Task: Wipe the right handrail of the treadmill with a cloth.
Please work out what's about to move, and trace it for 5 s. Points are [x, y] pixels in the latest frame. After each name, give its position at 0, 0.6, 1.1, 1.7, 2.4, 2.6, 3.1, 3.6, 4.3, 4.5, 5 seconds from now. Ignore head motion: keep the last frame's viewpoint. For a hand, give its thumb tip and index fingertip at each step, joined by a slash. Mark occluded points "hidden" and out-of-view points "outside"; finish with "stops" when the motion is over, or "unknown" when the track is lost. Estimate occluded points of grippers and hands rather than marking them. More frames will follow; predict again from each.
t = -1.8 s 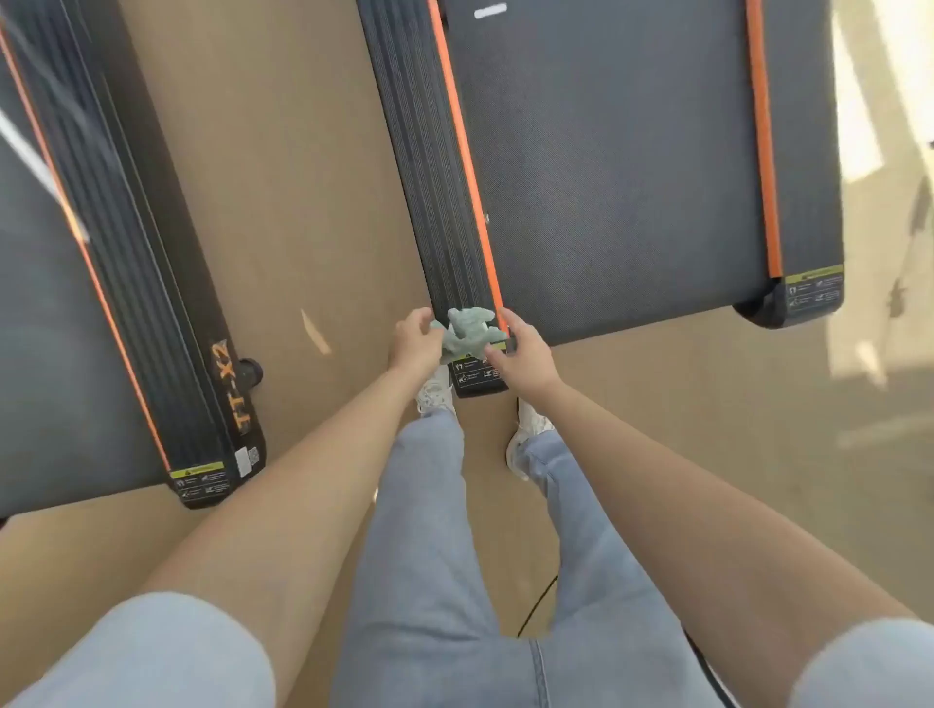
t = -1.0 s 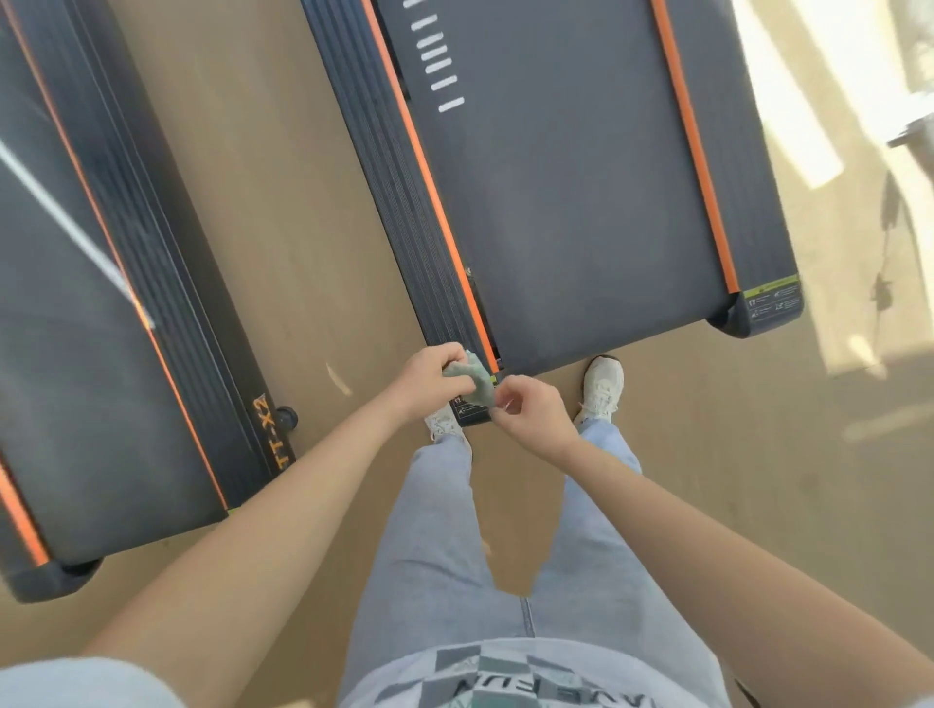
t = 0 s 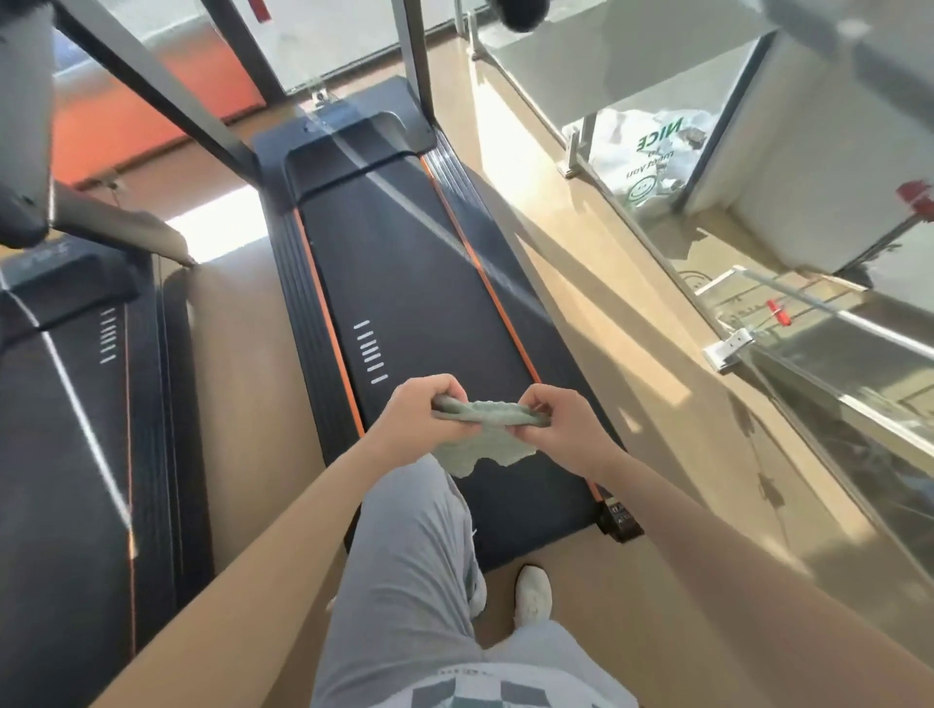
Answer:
green cleaning cloth: [487, 431] [434, 130] outside outside outside outside outside outside outside outside outside
left hand: [478, 427]/[460, 419] [393, 119]/[396, 113] outside outside outside outside outside outside outside outside outside
right hand: [509, 431]/[520, 427] [494, 150]/[489, 137] outside outside outside outside outside outside outside outside outside

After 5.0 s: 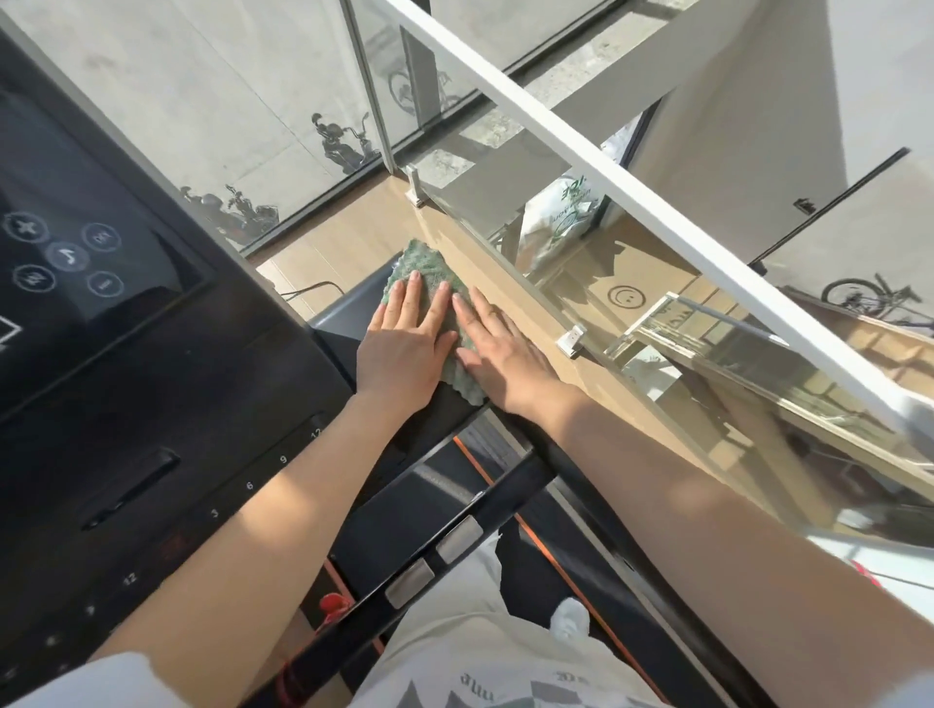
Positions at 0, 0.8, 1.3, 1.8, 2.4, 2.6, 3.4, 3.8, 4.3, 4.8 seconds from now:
green cleaning cloth: [433, 304] [424, 359] [525, 409] [625, 494] [728, 619] [765, 670] outside outside outside [862, 637]
left hand: [451, 328]/[439, 280] [429, 434]/[406, 378] [504, 488]/[507, 441] [603, 507]/[612, 481] [698, 620]/[721, 576] [737, 669]/[753, 616] outside outside outside [821, 621]/[830, 628]
right hand: [470, 353]/[458, 291] [437, 437]/[428, 383] [547, 485]/[557, 428] [640, 537]/[650, 504] [733, 652]/[757, 604] [773, 704]/[801, 657] outside outside outside [877, 682]/[861, 660]

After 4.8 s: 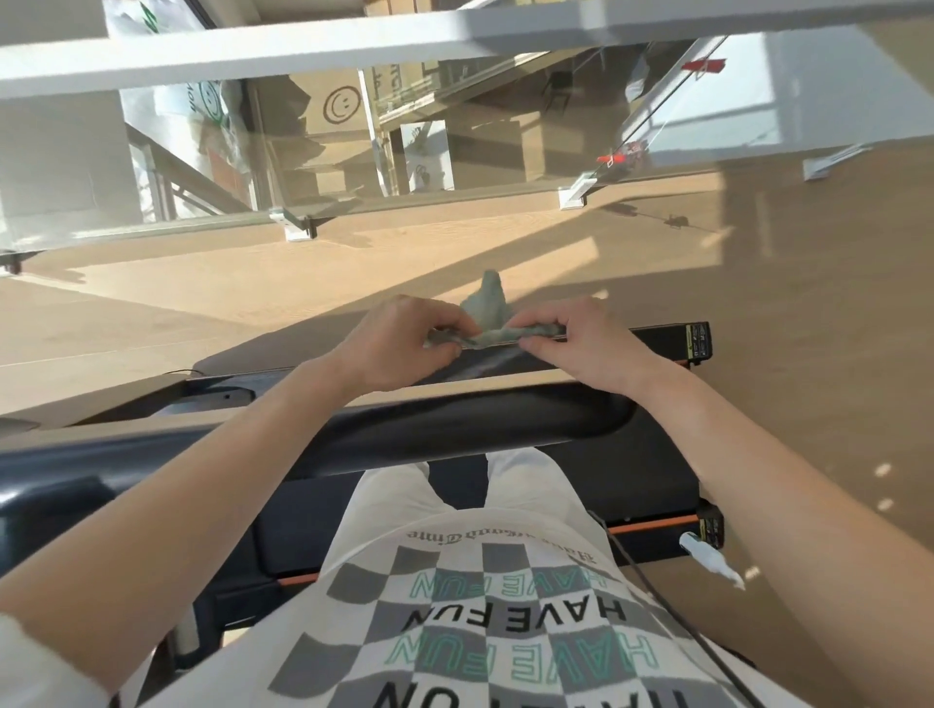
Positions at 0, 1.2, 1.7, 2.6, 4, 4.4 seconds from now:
green cleaning cloth: [490, 321] [337, 393] [211, 406] [393, 411] [591, 412] [492, 428]
left hand: [458, 346]/[473, 338] [326, 395]/[329, 409] [192, 410]/[193, 427] [379, 435]/[377, 399] [573, 449]/[568, 442] [450, 456]/[453, 460]
right hand: [519, 343]/[505, 335] [356, 392]/[337, 405] [229, 406]/[221, 407] [414, 417]/[392, 387] [623, 434]/[632, 395] [542, 448]/[542, 418]

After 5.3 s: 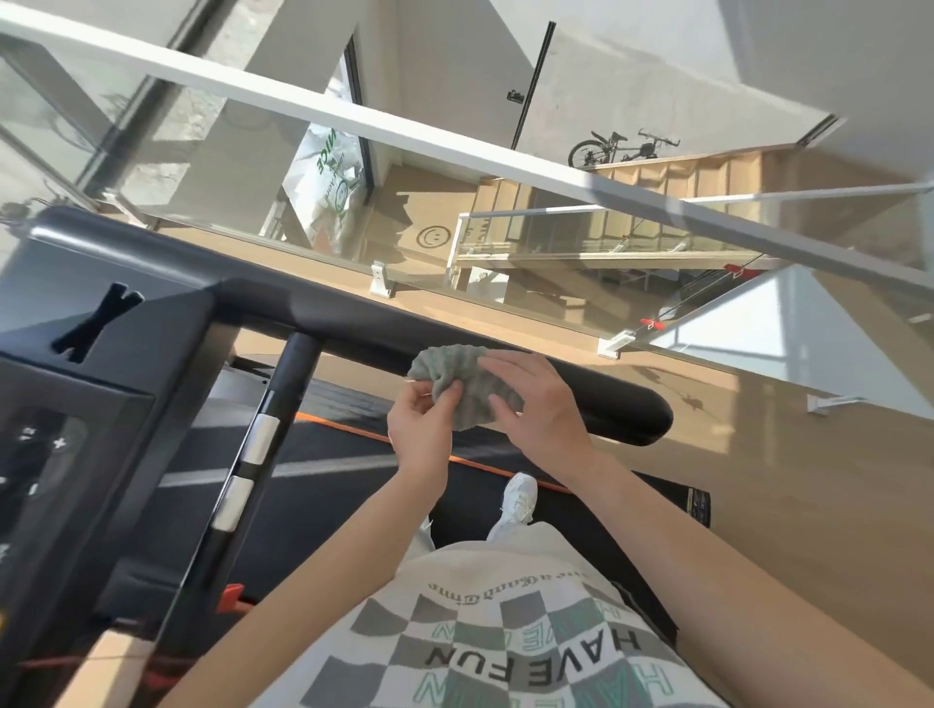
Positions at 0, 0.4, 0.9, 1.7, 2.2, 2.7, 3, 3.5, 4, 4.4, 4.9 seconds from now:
green cleaning cloth: [464, 382] [362, 381] [454, 395] [421, 373] [582, 425] [567, 421] [628, 441] [613, 440] [541, 421] [554, 424] [546, 426]
left hand: [455, 383]/[444, 389] [361, 380]/[344, 381] [456, 391]/[453, 387] [429, 361]/[420, 362] [591, 413]/[572, 418] [574, 405]/[557, 416] [624, 426]/[622, 436] [598, 426]/[599, 433] [514, 398]/[524, 397] [519, 395]/[555, 402] [502, 398]/[531, 414]
right hand: [499, 399]/[487, 358] [525, 375]/[539, 346] [544, 371]/[550, 354] [552, 376]/[556, 347] [641, 411]/[634, 381] [665, 419]/[654, 390] [672, 419]/[658, 393] [668, 428]/[666, 404] [641, 434]/[634, 450] [649, 401]/[659, 392] [651, 401]/[648, 388]

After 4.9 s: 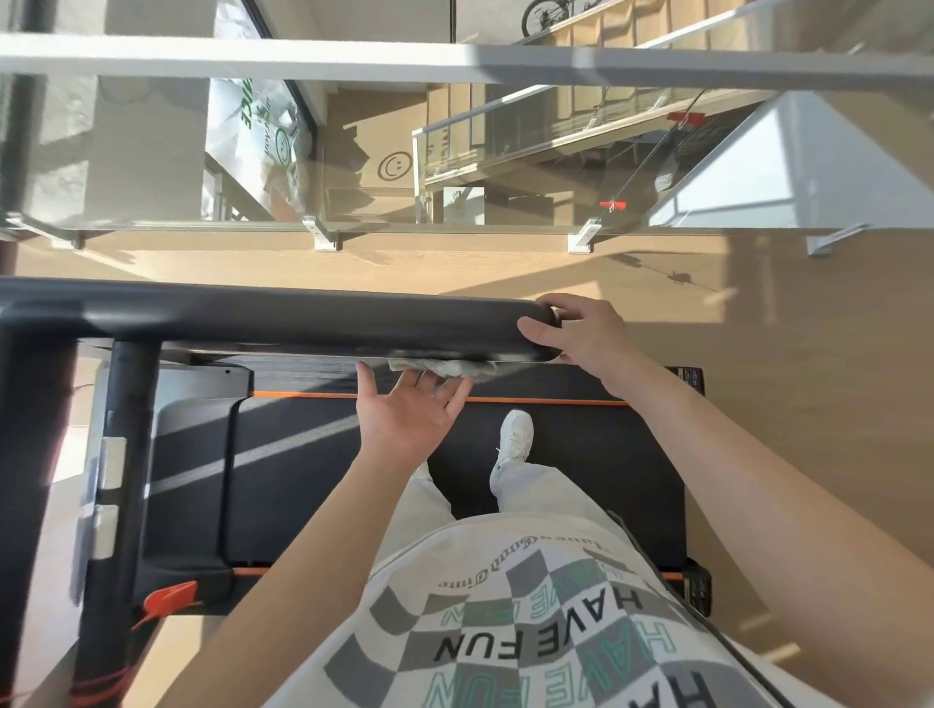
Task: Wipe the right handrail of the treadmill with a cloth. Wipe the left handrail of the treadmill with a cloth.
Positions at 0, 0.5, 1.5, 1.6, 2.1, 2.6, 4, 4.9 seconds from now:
green cleaning cloth: [438, 366] [527, 366] [526, 364] [497, 368] [356, 368] [309, 369] [99, 426] [90, 459]
left hand: [373, 352]/[426, 357] [464, 344]/[532, 338] [457, 356]/[521, 334] [437, 361]/[499, 341] [290, 362]/[357, 339] [250, 357]/[312, 338] [79, 446]/[73, 432] [133, 530]/[115, 527]
right hand: [518, 319]/[531, 300] [537, 323]/[533, 303] [532, 323]/[522, 301] [527, 321]/[517, 301] [408, 331]/[396, 296] [313, 327]/[298, 288] [125, 378]/[138, 371] [175, 421]/[161, 415]

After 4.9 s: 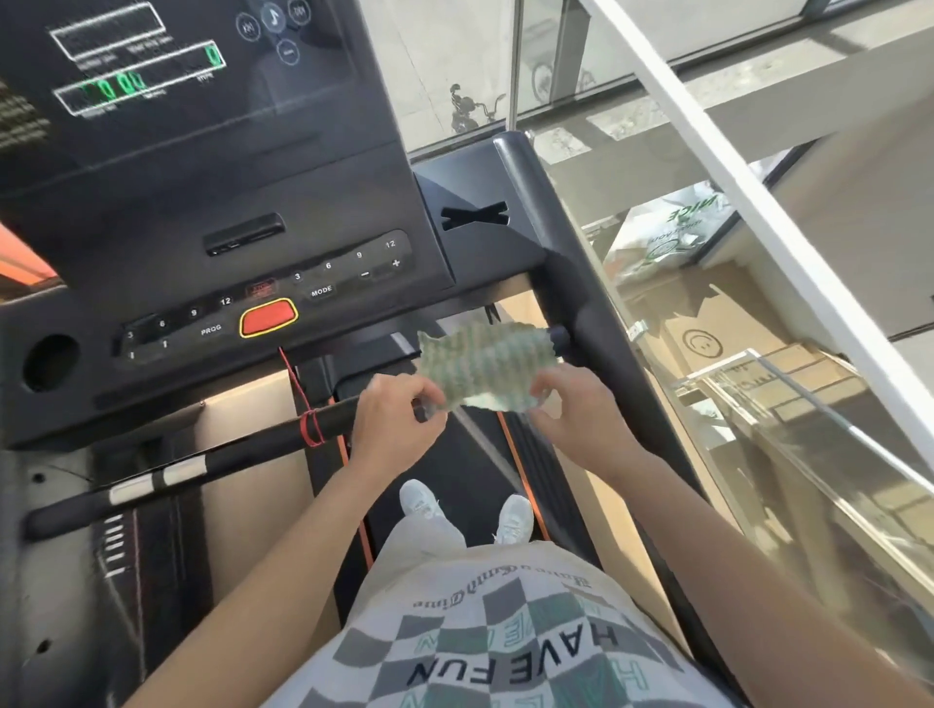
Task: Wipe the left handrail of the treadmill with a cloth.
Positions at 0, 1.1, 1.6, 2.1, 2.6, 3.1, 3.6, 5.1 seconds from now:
green cleaning cloth: [486, 365] [522, 352] [479, 368] [401, 397] [356, 406] [437, 387] [532, 357] [355, 427]
left hand: [440, 415]/[443, 407] [478, 385]/[487, 349] [430, 404]/[434, 378] [360, 427]/[368, 393] [328, 440]/[327, 414] [394, 410]/[401, 385] [512, 360]/[524, 349] [329, 416]/[342, 407]
right hand: [536, 409]/[538, 398] [525, 389]/[537, 352] [495, 368]/[489, 366] [416, 380]/[411, 386] [357, 406]/[348, 409] [454, 380]/[449, 381] [554, 357]/[544, 357] [366, 431]/[365, 428]

